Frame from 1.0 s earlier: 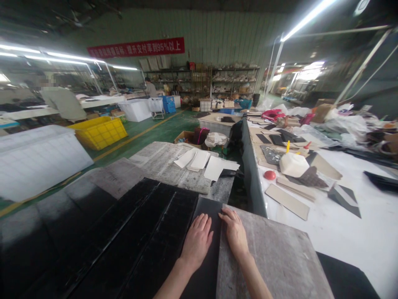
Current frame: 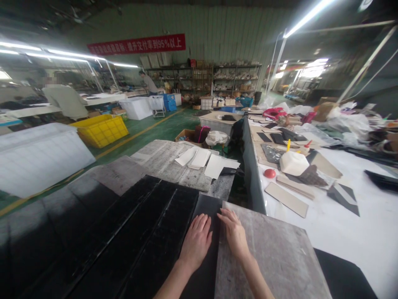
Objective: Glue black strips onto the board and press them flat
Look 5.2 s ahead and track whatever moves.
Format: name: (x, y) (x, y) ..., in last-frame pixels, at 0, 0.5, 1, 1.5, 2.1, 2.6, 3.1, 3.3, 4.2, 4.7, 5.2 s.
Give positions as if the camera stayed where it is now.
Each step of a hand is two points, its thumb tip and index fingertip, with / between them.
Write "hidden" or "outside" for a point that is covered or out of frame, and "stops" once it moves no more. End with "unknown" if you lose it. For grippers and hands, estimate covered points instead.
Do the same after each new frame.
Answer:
left hand: (210, 232)/(211, 219) (210, 232)/(212, 218) (209, 234)/(211, 220) (208, 237)/(212, 223) (208, 238)/(211, 223) (208, 238)/(211, 225) (208, 238)/(211, 224) (207, 239)/(211, 226) (205, 245)/(209, 232) (204, 245)/(210, 233) (203, 247)/(209, 235)
right hand: (228, 221)/(217, 215) (227, 224)/(216, 216) (226, 224)/(216, 217) (226, 224)/(216, 217) (226, 224)/(216, 217) (226, 225)/(214, 221) (224, 232)/(212, 224) (223, 231)/(212, 224) (224, 232)/(212, 224) (230, 229)/(221, 219) (224, 242)/(213, 233)

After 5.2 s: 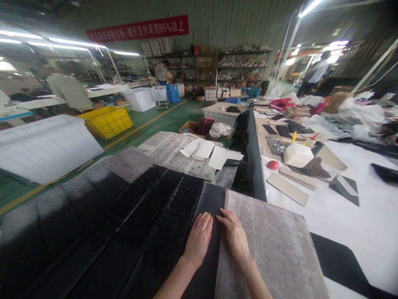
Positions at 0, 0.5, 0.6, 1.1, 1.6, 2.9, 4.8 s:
left hand: (208, 227)/(213, 218) (206, 231)/(213, 222) (206, 232)/(213, 223) (205, 233)/(213, 224) (205, 235)/(212, 226) (200, 244)/(210, 231) (209, 236)/(211, 230)
right hand: (227, 224)/(216, 216) (227, 225)/(217, 216) (227, 224)/(217, 216) (229, 222)/(219, 215) (226, 232)/(215, 223) (226, 232)/(215, 223) (217, 225)/(215, 212)

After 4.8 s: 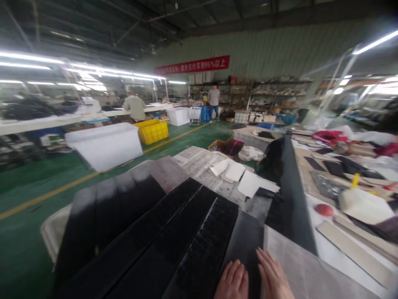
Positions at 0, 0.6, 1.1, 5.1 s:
right hand: (257, 270)/(254, 252) (247, 244)/(245, 229) (237, 233)/(237, 218) unknown

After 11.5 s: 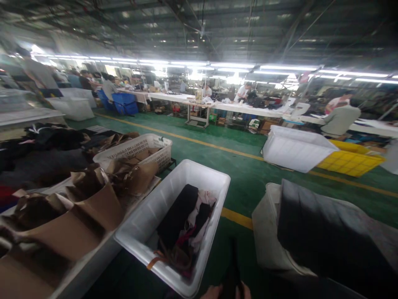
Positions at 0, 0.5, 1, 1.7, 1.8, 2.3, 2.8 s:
black panel with rounded corners: hidden outside (245, 282) outside outside outside outside

